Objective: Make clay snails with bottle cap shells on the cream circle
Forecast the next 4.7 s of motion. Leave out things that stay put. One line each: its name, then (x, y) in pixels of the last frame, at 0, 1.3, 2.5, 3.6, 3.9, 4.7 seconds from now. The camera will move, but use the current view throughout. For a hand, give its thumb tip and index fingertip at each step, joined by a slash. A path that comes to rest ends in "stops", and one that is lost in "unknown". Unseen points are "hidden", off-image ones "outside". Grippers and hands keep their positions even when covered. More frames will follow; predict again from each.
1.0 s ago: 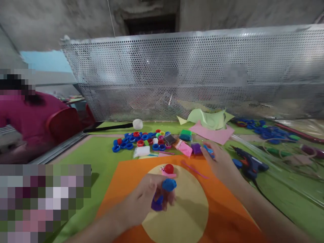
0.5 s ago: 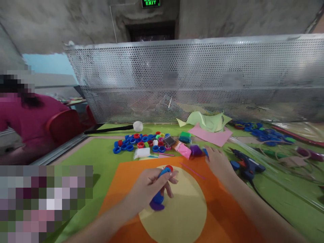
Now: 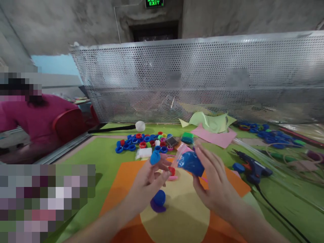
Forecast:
blue clay piece: (155, 158) hidden hidden (157, 193) (158, 193) (146, 176)
plastic packet of blue clay: (190, 163) (176, 180) (184, 185) (185, 185) (186, 185) (189, 184)
left hand: (166, 167)/(170, 165) (171, 175)/(171, 188) (172, 181)/(165, 200) (172, 188)/(174, 186) (169, 185)/(175, 185) (161, 173)/(165, 176)
right hand: (198, 171)/(196, 149) (188, 189)/(176, 172) (182, 193)/(178, 170) (184, 191)/(176, 174) (182, 192)/(176, 175) (185, 191)/(180, 175)

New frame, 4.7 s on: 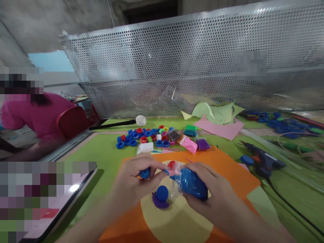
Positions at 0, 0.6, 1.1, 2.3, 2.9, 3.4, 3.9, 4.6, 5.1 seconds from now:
blue clay piece: (145, 174) (155, 181) (156, 181) (148, 161) (146, 169) (161, 182) (160, 185) hidden hidden
plastic packet of blue clay: (192, 184) (190, 184) (193, 181) (196, 172) (199, 174) (189, 181) (193, 194) (187, 209) (190, 212)
left hand: (161, 171)/(166, 173) (158, 176)/(163, 178) (170, 180)/(175, 182) (164, 162)/(160, 155) (150, 144)/(147, 164) (177, 181)/(170, 190) (177, 186)/(167, 198) (183, 201)/(167, 210) (181, 197)/(164, 206)
right hand: (189, 188)/(182, 171) (189, 184)/(182, 170) (189, 183)/(184, 167) (188, 175)/(186, 163) (188, 179)/(189, 166) (183, 184)/(181, 172) (189, 173)/(182, 183) (181, 191)/(179, 199) (181, 190)/(182, 200)

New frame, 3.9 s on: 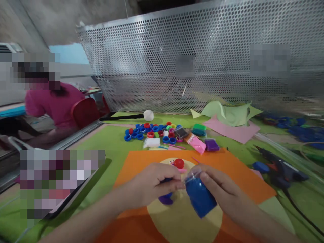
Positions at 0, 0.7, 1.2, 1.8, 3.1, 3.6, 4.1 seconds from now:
blue clay piece: (166, 181) hidden hidden (166, 160) (165, 157) (168, 162) (163, 169)
plastic packet of blue clay: (199, 194) (193, 209) (195, 212) (221, 166) (218, 158) stops
left hand: (184, 185)/(173, 195) (190, 200)/(173, 207) (188, 196)/(170, 202) (177, 162)/(176, 152) (177, 154)/(177, 158) (181, 161)/(184, 165) (185, 177)/(176, 181)
right hand: (198, 173)/(189, 182) (188, 190)/(185, 197) (188, 189)/(189, 199) (221, 147)/(218, 154) unknown

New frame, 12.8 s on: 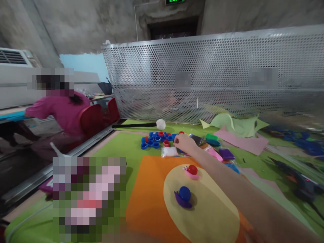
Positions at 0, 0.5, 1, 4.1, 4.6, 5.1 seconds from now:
right hand: (173, 144)/(174, 141) (175, 141)/(177, 138) (239, 203)/(217, 181) (256, 192)/(227, 160) (256, 183)/(232, 154) (254, 182)/(230, 158)

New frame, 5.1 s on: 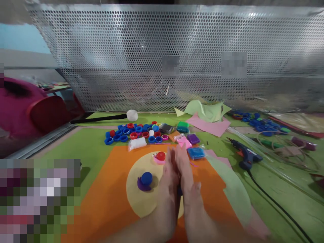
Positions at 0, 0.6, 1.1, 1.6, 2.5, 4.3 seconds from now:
blue clay piece: (180, 190) (200, 176) (180, 156) (180, 155) (180, 155) (174, 188)
right hand: (196, 168)/(185, 146) (229, 129)/(200, 127) (180, 165)/(185, 168) (184, 156)/(186, 170) (185, 151)/(190, 170) unknown

